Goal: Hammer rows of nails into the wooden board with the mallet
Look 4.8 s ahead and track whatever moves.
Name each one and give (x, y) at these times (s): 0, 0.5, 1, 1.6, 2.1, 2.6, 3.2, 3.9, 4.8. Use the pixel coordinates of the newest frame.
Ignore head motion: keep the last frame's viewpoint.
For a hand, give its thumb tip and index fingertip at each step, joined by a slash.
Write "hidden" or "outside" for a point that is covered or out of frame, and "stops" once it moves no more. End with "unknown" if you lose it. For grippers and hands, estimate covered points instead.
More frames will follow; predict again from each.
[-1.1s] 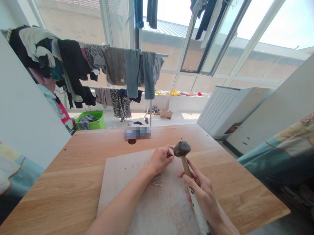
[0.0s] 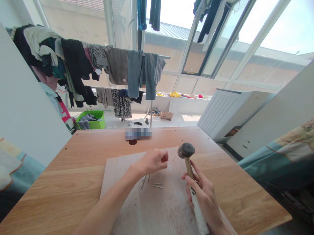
rubber mallet with wooden handle: (191, 179) (192, 180) (188, 181) (185, 183) (184, 183) (185, 183) (185, 183) (187, 181) (185, 183)
steel nail: (159, 184) (159, 184) (159, 184) (159, 184) (159, 184) (159, 184) (159, 184) (163, 173) (161, 160)
left hand: (164, 164)/(167, 163) (167, 158)/(170, 157) (167, 159)/(171, 160) (166, 160)/(171, 154) (165, 160)/(171, 154) (166, 160)/(170, 153) (166, 160)/(169, 151) (160, 175)/(162, 175) (159, 162)/(162, 161)
right hand: (185, 173)/(188, 160) (186, 173)/(188, 160) (184, 175)/(184, 159) (181, 178)/(178, 162) (179, 179)/(177, 162) (181, 178)/(179, 161) (181, 178)/(179, 161) (183, 176)/(183, 160) (182, 178)/(178, 162)

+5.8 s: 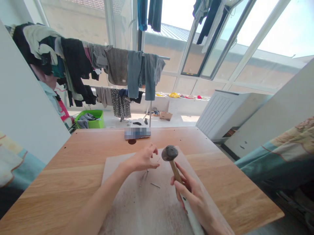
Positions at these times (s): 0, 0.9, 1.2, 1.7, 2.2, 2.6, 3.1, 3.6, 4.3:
rubber mallet with wooden handle: (180, 183) (181, 180) (181, 180) (180, 180) (169, 179) (167, 181) (170, 179) stops
steel nail: (155, 185) (151, 157) (151, 158) (152, 159) (151, 158) (150, 159) (151, 161) stops
steel nail: hidden hidden hidden hidden hidden hidden hidden (142, 163) (146, 155)
left hand: (158, 167)/(158, 158) (152, 158)/(152, 158) (152, 160)/(152, 160) (150, 162)/(155, 158) (150, 163)/(154, 158) (149, 163)/(154, 158) (148, 166)/(146, 162) (139, 165)/(140, 166) (143, 161)/(147, 160)
right hand: (176, 179)/(172, 162) (179, 176)/(176, 159) (178, 177)/(177, 160) (177, 178)/(175, 160) (166, 175)/(162, 159) (164, 179)/(161, 162) (167, 176)/(166, 160) stops

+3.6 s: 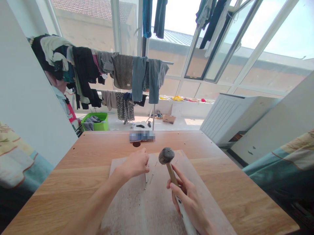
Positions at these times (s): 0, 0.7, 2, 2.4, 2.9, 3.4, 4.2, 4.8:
rubber mallet with wooden handle: (175, 184) (175, 183) (168, 184) (165, 186) (176, 180) (176, 181) (175, 183) (158, 182)
steel nail: (147, 166) (151, 157) (149, 161) (148, 163) hidden hidden (148, 166) (148, 166)
steel nail: (152, 178) (152, 178) (152, 178) (152, 178) (152, 178) (147, 173) (141, 165) (142, 165)
left hand: (144, 167)/(144, 168) (148, 163)/(152, 162) (147, 167)/(150, 163) (147, 167)/(149, 164) (147, 175)/(144, 172) (156, 186)/(162, 188) (141, 167)/(143, 166) (141, 168)/(145, 163)
right hand: (171, 179)/(169, 164) (171, 179)/(169, 163) (168, 185)/(163, 167) (164, 188)/(159, 171) (174, 178)/(171, 163) (174, 178)/(172, 162) (173, 178)/(171, 163) (155, 181)/(152, 165)

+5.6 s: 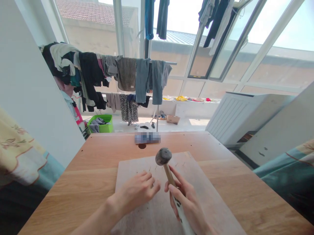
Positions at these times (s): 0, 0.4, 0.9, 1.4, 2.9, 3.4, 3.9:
rubber mallet with wooden handle: (172, 185) (172, 185) (171, 186) (163, 189) hidden (165, 180) (153, 184)
steel nail: (147, 173) (144, 169) (142, 168) (143, 167) (143, 172) stops
steel nail: (154, 188) (154, 188) (154, 188) (154, 188) (135, 171) stops
left hand: (153, 187)/(157, 187) (140, 172)/(146, 171) (142, 168)/(145, 170) (142, 170)/(146, 158) (135, 174)/(141, 172) (135, 174)/(140, 168) (135, 172)/(139, 169)
right hand: (170, 181)/(167, 165) (170, 181)/(167, 165) (168, 182)/(164, 166) (162, 189)/(156, 170) unknown

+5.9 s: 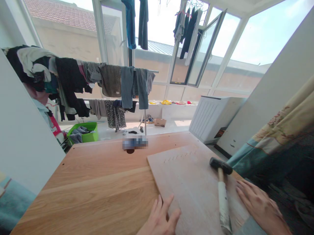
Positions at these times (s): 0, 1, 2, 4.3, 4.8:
rubber mallet with wooden handle: (222, 188) (222, 188) (222, 188) (222, 188) (208, 187)
pale wooden board: (196, 191) (158, 194) (152, 193) stops
left hand: (170, 225)/(177, 212) (114, 203)/(115, 195) (141, 166)/(143, 166) unknown

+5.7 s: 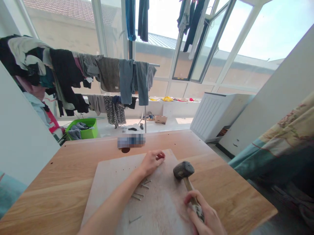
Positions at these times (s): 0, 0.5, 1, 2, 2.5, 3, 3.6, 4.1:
rubber mallet with wooden handle: (192, 194) (192, 194) (182, 179) (179, 183) (182, 178) (180, 180) (180, 181) (179, 183)
left hand: (164, 159)/(165, 159) (163, 161)/(166, 159) (162, 162)/(167, 156) (163, 162)/(166, 158) (154, 174)/(153, 168) (151, 179)/(151, 179) (157, 160)/(159, 159) (156, 161)/(160, 160)
right hand: (188, 205)/(185, 202) (189, 199)/(188, 181) (177, 166)/(177, 155) (174, 173)/(173, 160) (179, 170)/(178, 158) (177, 171)/(177, 159) (176, 172)/(175, 159) (174, 174)/(173, 159)

